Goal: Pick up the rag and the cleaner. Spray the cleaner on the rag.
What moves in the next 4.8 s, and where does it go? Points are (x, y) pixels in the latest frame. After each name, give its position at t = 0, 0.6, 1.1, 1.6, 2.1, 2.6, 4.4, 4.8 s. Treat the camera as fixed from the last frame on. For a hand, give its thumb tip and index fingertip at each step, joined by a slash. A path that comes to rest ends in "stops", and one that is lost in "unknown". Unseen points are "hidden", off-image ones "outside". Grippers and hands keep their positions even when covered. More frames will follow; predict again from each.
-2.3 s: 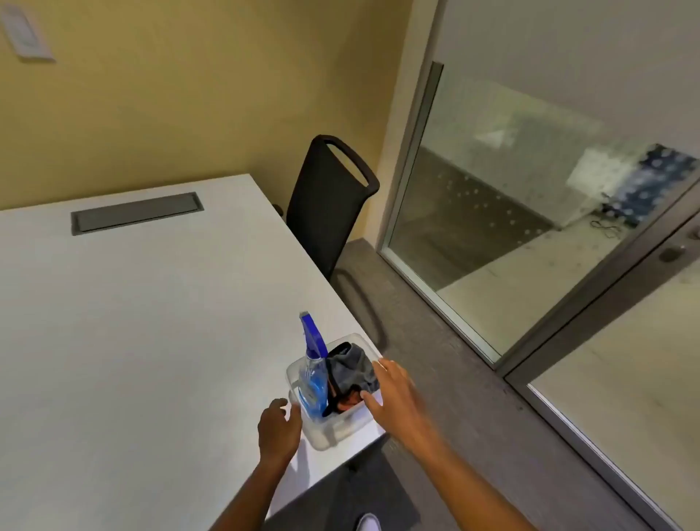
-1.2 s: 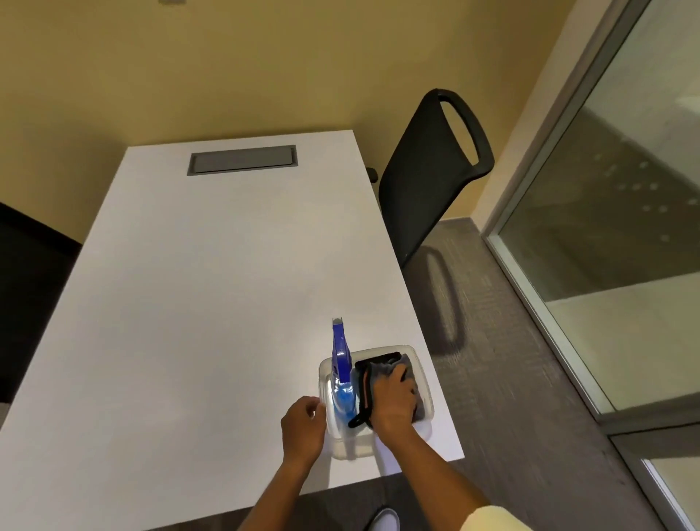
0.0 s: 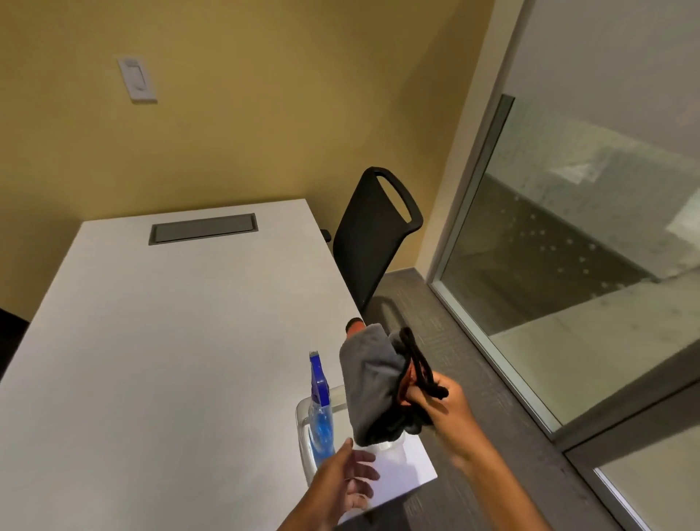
blue cleaner spray bottle: (320, 412) (320, 412) (320, 412) (320, 412) hidden hidden (412, 470) (414, 470)

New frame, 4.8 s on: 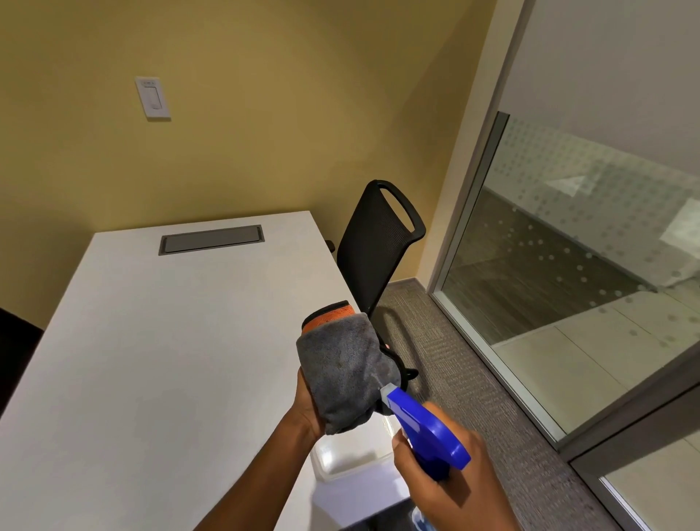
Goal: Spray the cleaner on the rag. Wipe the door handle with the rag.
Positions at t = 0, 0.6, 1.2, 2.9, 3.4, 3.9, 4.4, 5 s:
gray and orange rag: hidden (339, 370) (275, 388) (113, 428) (242, 373) (447, 431) (692, 502) outside
blue cleaner spray bottle: (428, 454) (431, 454) (402, 421) (254, 460) (254, 460) (254, 460) hidden hidden
right hand: (392, 446)/(408, 431) (391, 431)/(395, 415) (381, 376)/(387, 384) (221, 456)/(263, 394) (313, 433)/(357, 382) unknown

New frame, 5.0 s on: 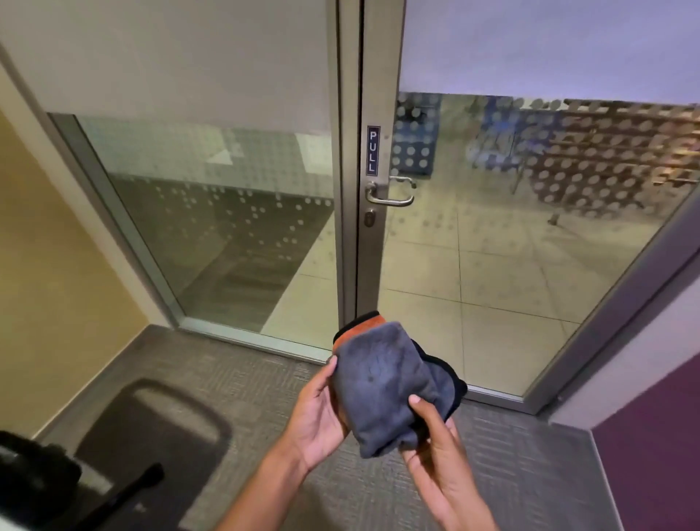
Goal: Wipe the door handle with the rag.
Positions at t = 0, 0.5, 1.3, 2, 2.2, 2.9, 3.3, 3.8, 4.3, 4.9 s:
gray and orange rag: (390, 383) (383, 296) (380, 153) (384, 129) (382, 144) (379, 126) (372, 171) (380, 132) (383, 142) (379, 172)
left hand: (350, 361)/(370, 358) (357, 279)/(374, 290) (357, 114)/(369, 99) (370, 98)/(383, 74) stops
right hand: (404, 403)/(404, 380) (382, 294)/(384, 296) (368, 157)/(384, 152) (371, 150)/(383, 128) (372, 167)/(380, 142) (369, 147)/(374, 125) (364, 185)/(365, 168) (370, 152)/(375, 131) (376, 161)/(380, 138) (366, 190)/(374, 169)

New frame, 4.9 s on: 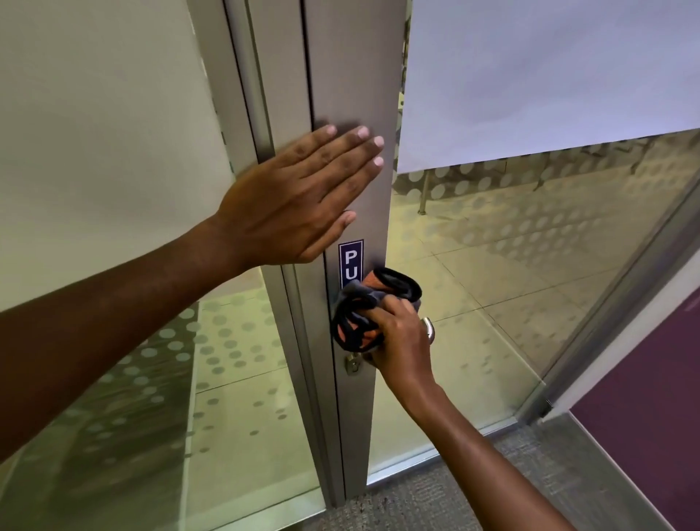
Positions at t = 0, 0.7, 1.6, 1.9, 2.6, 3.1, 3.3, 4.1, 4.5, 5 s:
gray and orange rag: (369, 307) (369, 307) (366, 338) (376, 344) (395, 346) (376, 347) (383, 348) (409, 341) (421, 335) (424, 332)
right hand: (358, 346)/(359, 306) (372, 337)/(358, 305) (335, 360)/(362, 326) (364, 376)/(366, 338) (385, 367)/(390, 336) (349, 362)/(356, 334) (369, 364)/(363, 343) (400, 360)/(409, 334) (417, 346)/(429, 328) (422, 317)/(434, 315)

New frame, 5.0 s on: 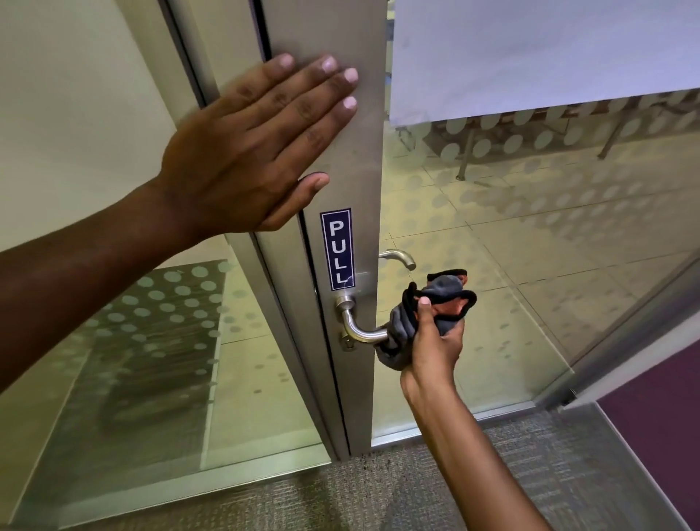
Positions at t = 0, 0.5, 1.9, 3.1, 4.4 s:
gray and orange rag: (423, 315) (418, 321) (370, 317) (338, 332) (417, 332)
right hand: (423, 300)/(439, 297) (419, 305)/(437, 308) (370, 313)/(352, 311) (344, 366)/(338, 307) (412, 318)/(436, 315)

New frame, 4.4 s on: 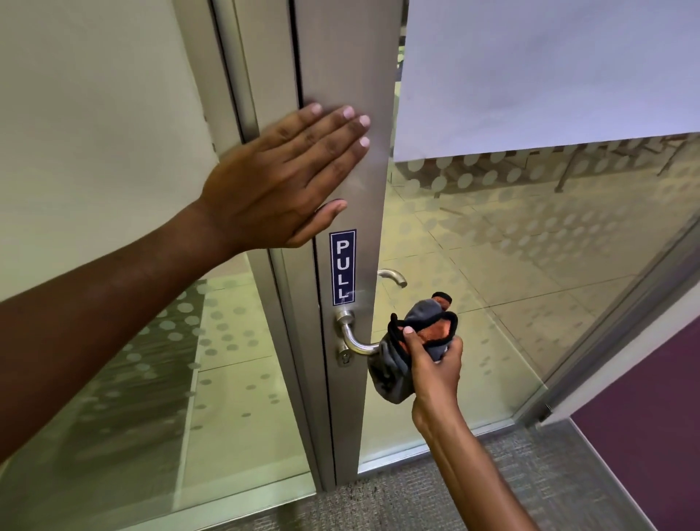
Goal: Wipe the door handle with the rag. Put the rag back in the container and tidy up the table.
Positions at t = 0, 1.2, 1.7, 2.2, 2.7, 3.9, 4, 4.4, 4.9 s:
gray and orange rag: (412, 343) (377, 243) (343, 286) (350, 243) (351, 309) outside outside outside hidden
left hand: (347, 190)/(364, 119) (344, 191)/(362, 123) (342, 192)/(364, 124) (344, 194)/(364, 127) (344, 202)/(360, 132) outside outside unknown
right hand: (408, 329)/(428, 327) (356, 257)/(401, 222) (332, 315)/(349, 269) (333, 266)/(356, 214) (335, 333)/(347, 287) outside/(651, 502) outside outside unknown

